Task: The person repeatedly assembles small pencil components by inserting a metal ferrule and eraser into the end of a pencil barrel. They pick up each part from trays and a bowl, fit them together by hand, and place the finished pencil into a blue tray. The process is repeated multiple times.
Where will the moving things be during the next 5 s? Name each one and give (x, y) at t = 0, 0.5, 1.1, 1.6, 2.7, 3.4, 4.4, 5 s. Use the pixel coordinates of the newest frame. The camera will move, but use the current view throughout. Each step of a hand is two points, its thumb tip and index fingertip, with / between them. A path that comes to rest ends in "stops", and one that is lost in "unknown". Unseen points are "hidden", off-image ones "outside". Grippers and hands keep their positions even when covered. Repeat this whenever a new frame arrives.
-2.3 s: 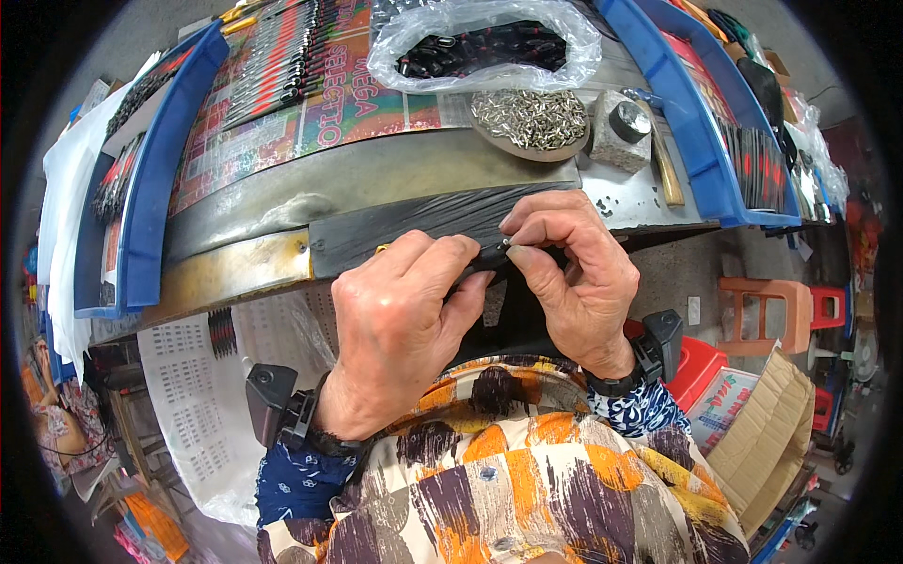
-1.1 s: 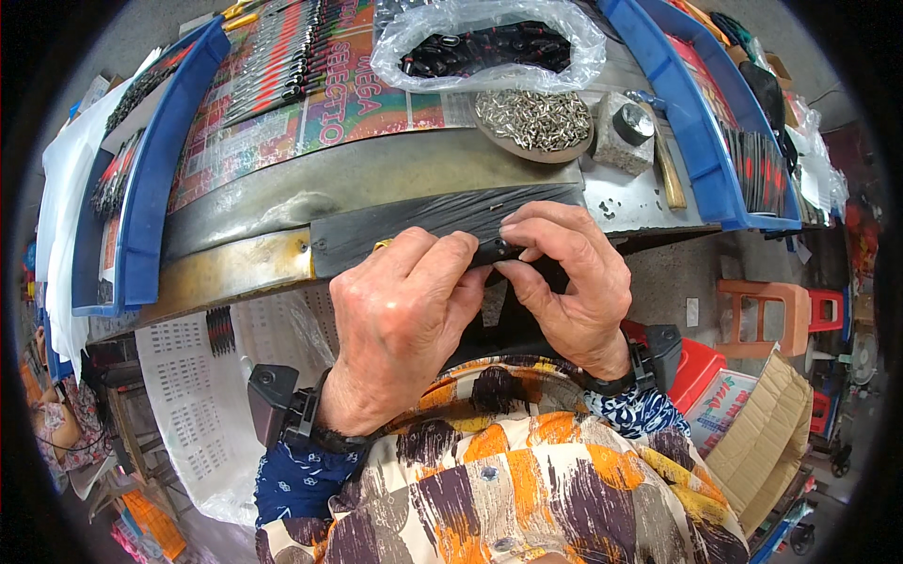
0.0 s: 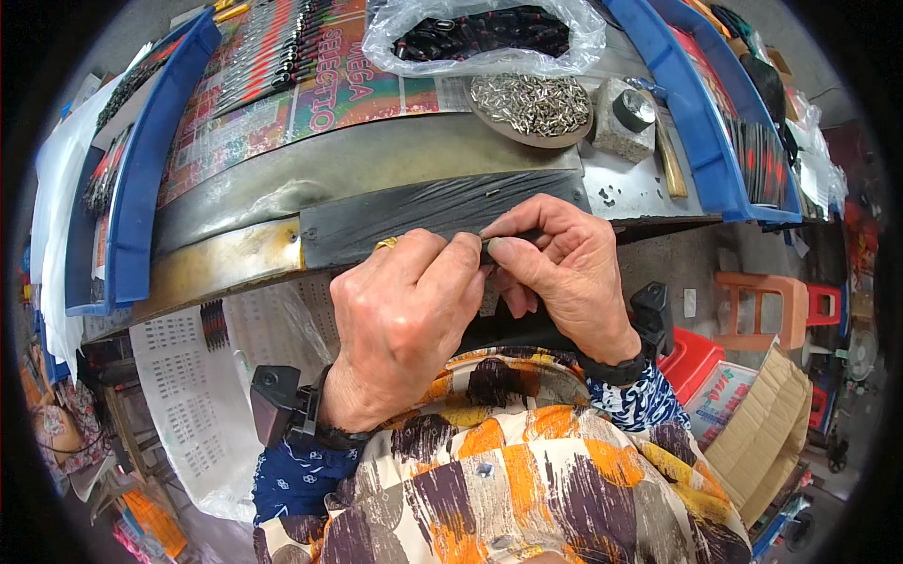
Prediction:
black and red drawing compass: (484, 252) (484, 265) (480, 276) (477, 266) (478, 266) (476, 276) (473, 298) (475, 289)
left hand: (463, 274)/(470, 243) (462, 280)/(474, 253) (461, 293)/(463, 275) (454, 286)/(461, 262) (458, 284)/(466, 261) (460, 295)/(457, 273) (459, 314)/(458, 291) (460, 304)/(460, 282)
right hand: (495, 237)/(489, 239) (505, 249)/(488, 247) (502, 256)/(483, 261) (503, 254)/(481, 253) (486, 260)/(483, 249) (493, 269)/(475, 256) (489, 297)/(476, 274) (491, 291)/(476, 265)

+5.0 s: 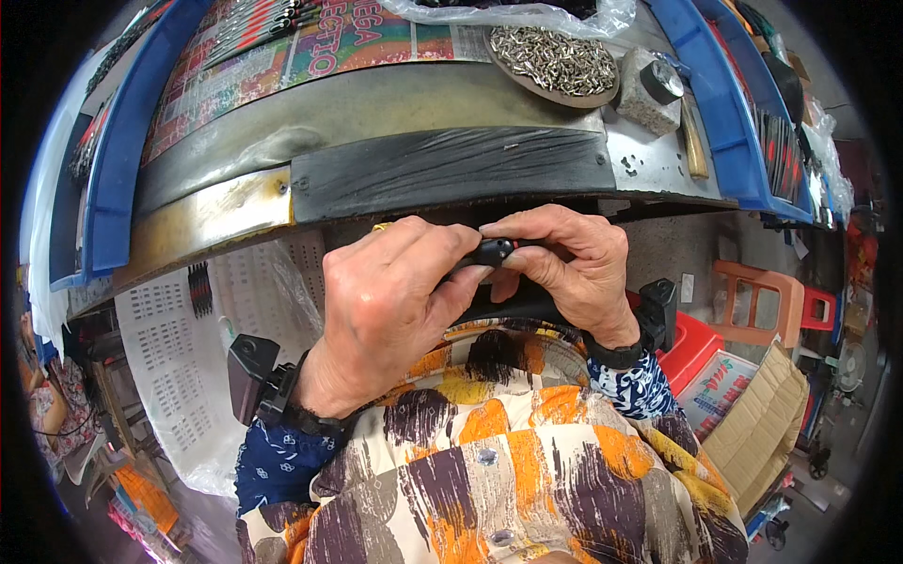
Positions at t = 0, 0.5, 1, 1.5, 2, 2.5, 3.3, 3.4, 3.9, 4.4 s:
black and red drawing compass: (484, 252) (481, 248) (486, 240) (450, 220) (443, 222) (466, 235) (475, 240) (476, 242) (474, 233) (477, 233)
small silver pin: (511, 147) (511, 147) (511, 147) (509, 151) (498, 183) (485, 221) (489, 231) hidden hidden hidden
left hand: (465, 268)/(469, 244) (461, 263)/(468, 240) (459, 257)/(470, 232) (434, 245)/(431, 218) (428, 248)/(424, 220) (445, 259)/(447, 230) (449, 263)/(454, 234) (447, 264)/(456, 233) (433, 254)/(449, 223) (455, 250)/(466, 222)
right hand: (502, 255)/(486, 226) (494, 241)/(484, 237) (499, 231)/(487, 222) (530, 171)/(523, 147) (521, 151)/(528, 148) (508, 223)/(498, 205) (511, 231)/(502, 213) (517, 245)/(504, 216) (501, 238)/(493, 192) (487, 221)/(481, 236)

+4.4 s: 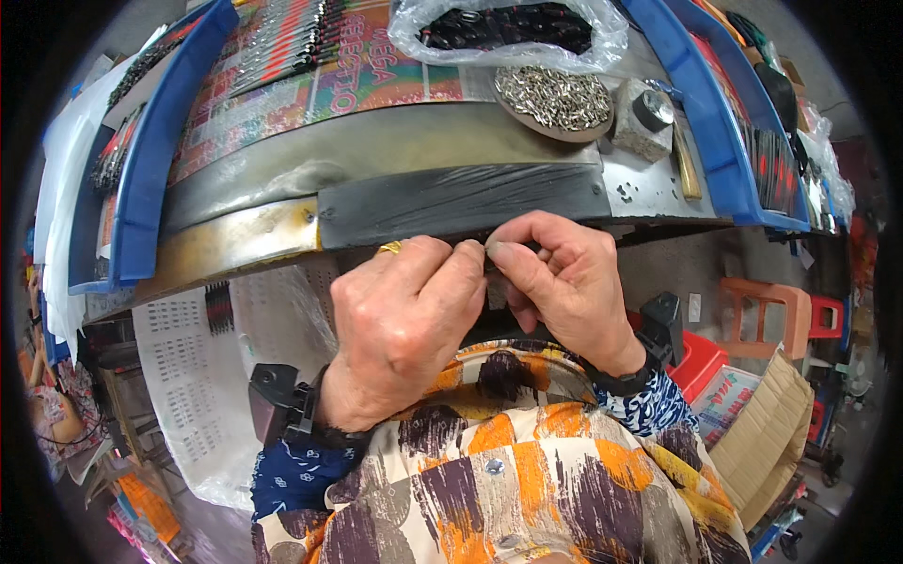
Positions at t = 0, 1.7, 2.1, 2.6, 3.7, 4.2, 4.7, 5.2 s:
black and red drawing compass: (487, 259) (285, 1) outside outside outside stops
left hand: (467, 275)/(477, 249) (279, 9)/outside (239, 9)/outside outside outside (205, 3)/(204, 1) (161, 52)/(155, 56) (154, 54)/(152, 58)
right hand: (495, 248)/(491, 261) (532, 254)/(532, 218) (541, 277)/(530, 241) (558, 266)/(547, 227) (570, 266)/(556, 231) (572, 244)/(558, 221) (567, 237)/(556, 217) (560, 243)/(550, 224)

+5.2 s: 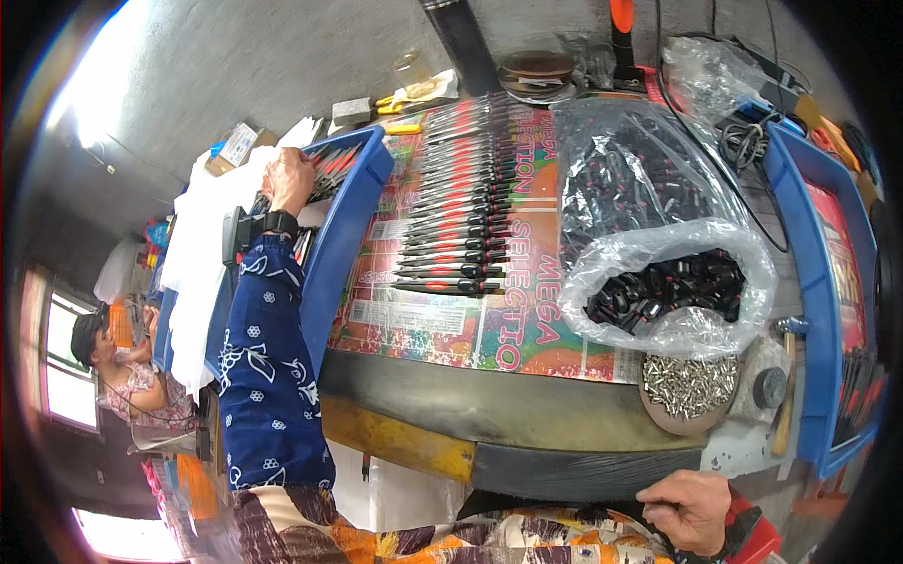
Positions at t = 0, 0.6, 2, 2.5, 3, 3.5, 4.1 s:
grey compass leg with lead holder: hidden hidden (354, 237) (408, 392) (537, 516) (581, 535) (597, 542)
grey and red compass leg with needle: hidden hidden hidden (868, 381) (732, 511) (628, 532) (611, 538)
left hand: (304, 160)/(301, 161) (317, 162)/(318, 155) (361, 275)/(367, 244) (406, 397)/(420, 365) (543, 521)/(547, 511) (589, 536)/(601, 515) (599, 541)/(617, 521)
right hand: (644, 505)/(643, 491) (632, 499)/(639, 482) (867, 364)/(875, 337) (866, 381)/(871, 376) (737, 500)/(734, 488) (608, 543)/(629, 490) (589, 548)/(622, 496)

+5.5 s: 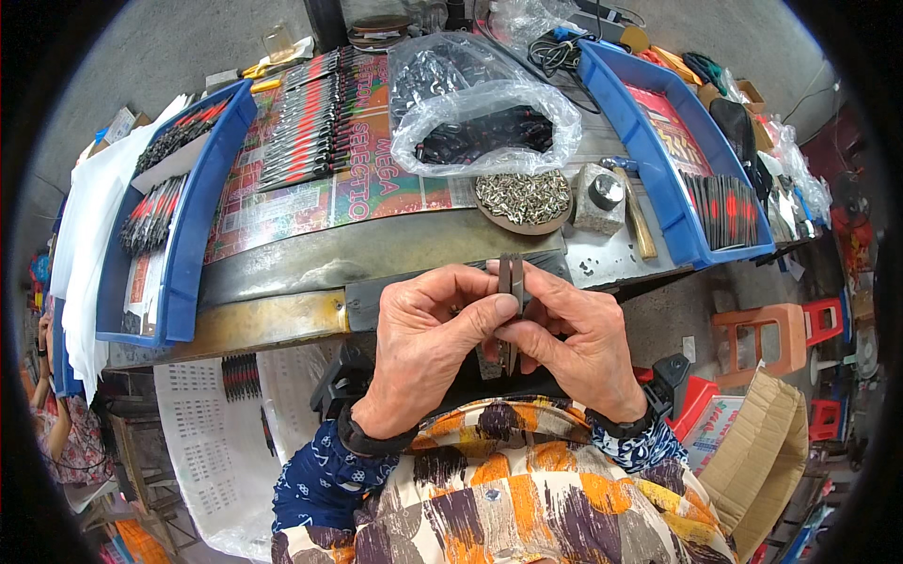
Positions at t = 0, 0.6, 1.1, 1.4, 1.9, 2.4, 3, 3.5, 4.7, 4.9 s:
grey compass leg with lead holder: (504, 310) (507, 239) (523, 117) (532, 92) (546, 99) (543, 125) (517, 306) (481, 275) (432, 277) (433, 281)
grey and red compass leg with needle: (516, 307) (521, 239) (539, 114) (548, 90) (561, 98) (556, 121) (526, 314) (485, 282) (436, 282) (437, 287)
left hand: (505, 298)/(514, 286) (511, 222)/(517, 219) (538, 87)/(537, 84) (550, 58)/(545, 55) (565, 64)/(560, 66) (559, 95)/(555, 94) (537, 301)/(536, 283) (506, 277)/(501, 259) (450, 280)/(446, 260) (453, 286)/(445, 265)
right hand: (502, 330)/(497, 257) (499, 261)/(496, 184) (512, 134)/(507, 59) (521, 100)/(513, 34) (532, 105)/(527, 40) (529, 140)/(525, 72) (552, 278)/(546, 260) (522, 261)/(521, 247) (533, 132)/(539, 131) (536, 129)/(540, 129)

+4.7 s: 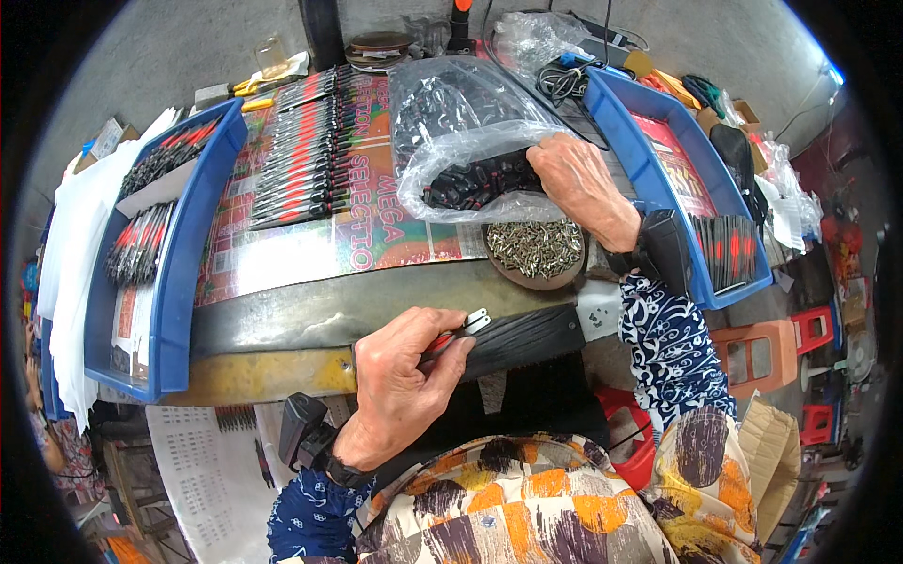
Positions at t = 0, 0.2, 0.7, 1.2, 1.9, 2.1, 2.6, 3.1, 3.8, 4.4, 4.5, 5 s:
grey compass leg with lead holder: (444, 337) (446, 342) (447, 358) (481, 386) (492, 393) (494, 395) (493, 403) (487, 414) hidden hidden hidden hidden
grey and red compass leg with needle: (449, 343) (451, 348) (451, 364) (485, 392) (495, 397) (497, 400) (495, 408) (489, 419) hidden hidden hidden hidden
black plastic compass head cap: hidden hidden (553, 169) (555, 347) (546, 365) (542, 369) (525, 387) (515, 404) (509, 415) (509, 417) (509, 418) (517, 411)
left hand: (463, 339)/(459, 320) (466, 346)/(459, 325) (465, 364)/(460, 345) (493, 392)/(494, 372) (501, 396)/(503, 378) (502, 400)/(505, 379) (499, 407)/(506, 389) (499, 422)/(500, 400) (492, 428)/(495, 411) (491, 430)/(494, 413) (492, 428)/(496, 413) (506, 419)/(507, 403)
right hand: (542, 169)/(548, 168) (545, 166)/(549, 166) (553, 181)/(553, 161) (554, 359)/(547, 329) (552, 372)/(542, 353) (549, 374)/(539, 354) (534, 387)/(522, 375) (522, 410)/(511, 394) (514, 421)/(514, 404) (515, 424)/(514, 406) (516, 423)/(515, 407) (525, 417)/(521, 398)

